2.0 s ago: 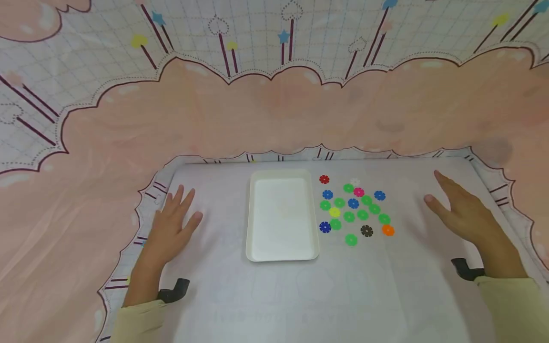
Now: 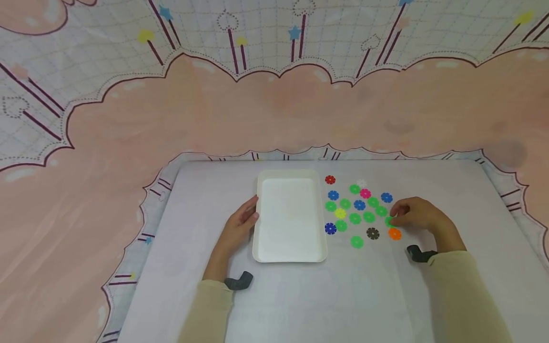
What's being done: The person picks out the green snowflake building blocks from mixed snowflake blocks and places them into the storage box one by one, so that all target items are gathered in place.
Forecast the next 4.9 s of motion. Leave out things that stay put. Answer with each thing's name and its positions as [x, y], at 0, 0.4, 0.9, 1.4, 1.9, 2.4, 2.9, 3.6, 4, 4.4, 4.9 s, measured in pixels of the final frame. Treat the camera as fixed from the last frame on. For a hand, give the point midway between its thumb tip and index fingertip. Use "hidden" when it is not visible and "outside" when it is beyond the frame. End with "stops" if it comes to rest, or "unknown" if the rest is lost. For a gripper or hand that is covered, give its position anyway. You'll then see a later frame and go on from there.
green snowflake block: [389, 221] [391, 222] [390, 220] [380, 209] [354, 205] [325, 193] [298, 191] [281, 186] [275, 187] stops
right hand: [383, 220] [383, 221] [384, 218] [373, 206] [349, 201] [320, 191] [294, 188] [278, 184] [271, 186] stops

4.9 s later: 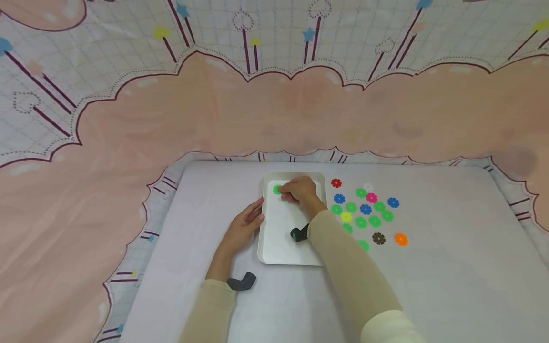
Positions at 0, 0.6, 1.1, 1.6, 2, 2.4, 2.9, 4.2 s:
right hand: [274, 190] [274, 192] [275, 193] [274, 193] [274, 192] [276, 192] [278, 186] [370, 207]

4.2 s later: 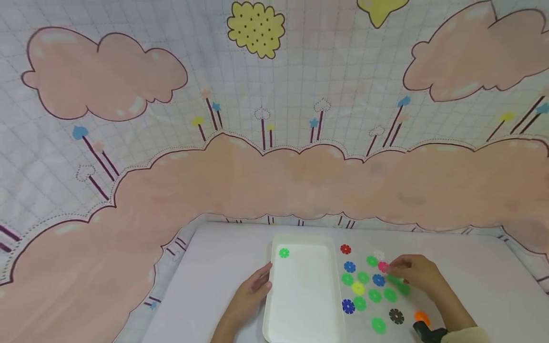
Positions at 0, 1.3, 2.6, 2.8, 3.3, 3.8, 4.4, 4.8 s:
green snowflake block: [403, 289] [403, 286] [371, 270] [364, 267] [349, 263] [338, 258] [315, 253] [304, 252]
right hand: [381, 268] [396, 283] [365, 267] [359, 265] [345, 260] [334, 257] [311, 253] [300, 253]

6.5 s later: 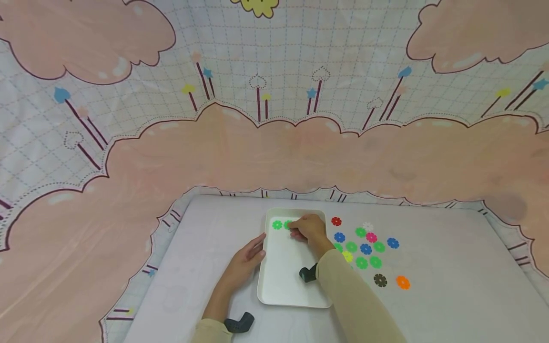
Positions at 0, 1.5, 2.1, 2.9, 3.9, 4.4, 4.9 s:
right hand: [286, 225] [287, 225] [294, 217] [335, 234] [371, 247] stops

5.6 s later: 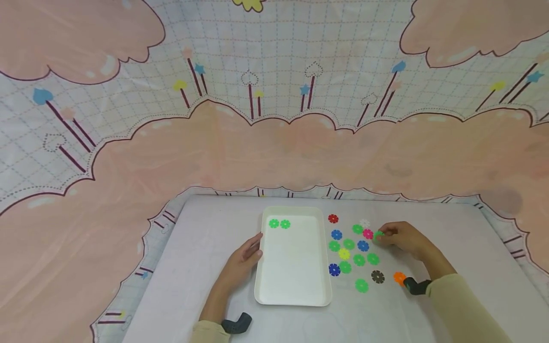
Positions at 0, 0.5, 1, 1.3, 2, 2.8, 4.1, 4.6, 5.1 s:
green snowflake block: [378, 234] [369, 229] [353, 226] [341, 225] [319, 223] [297, 227] [276, 235] stops
right hand: [370, 238] [360, 234] [344, 229] [334, 225] [310, 222] [288, 224] [272, 233] stops

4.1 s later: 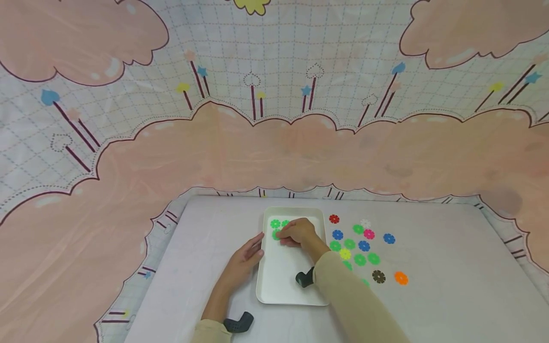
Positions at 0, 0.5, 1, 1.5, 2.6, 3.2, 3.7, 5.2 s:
right hand: [273, 234] [273, 233] [273, 233] [273, 233] [274, 233] [274, 232] [296, 224] [365, 257]

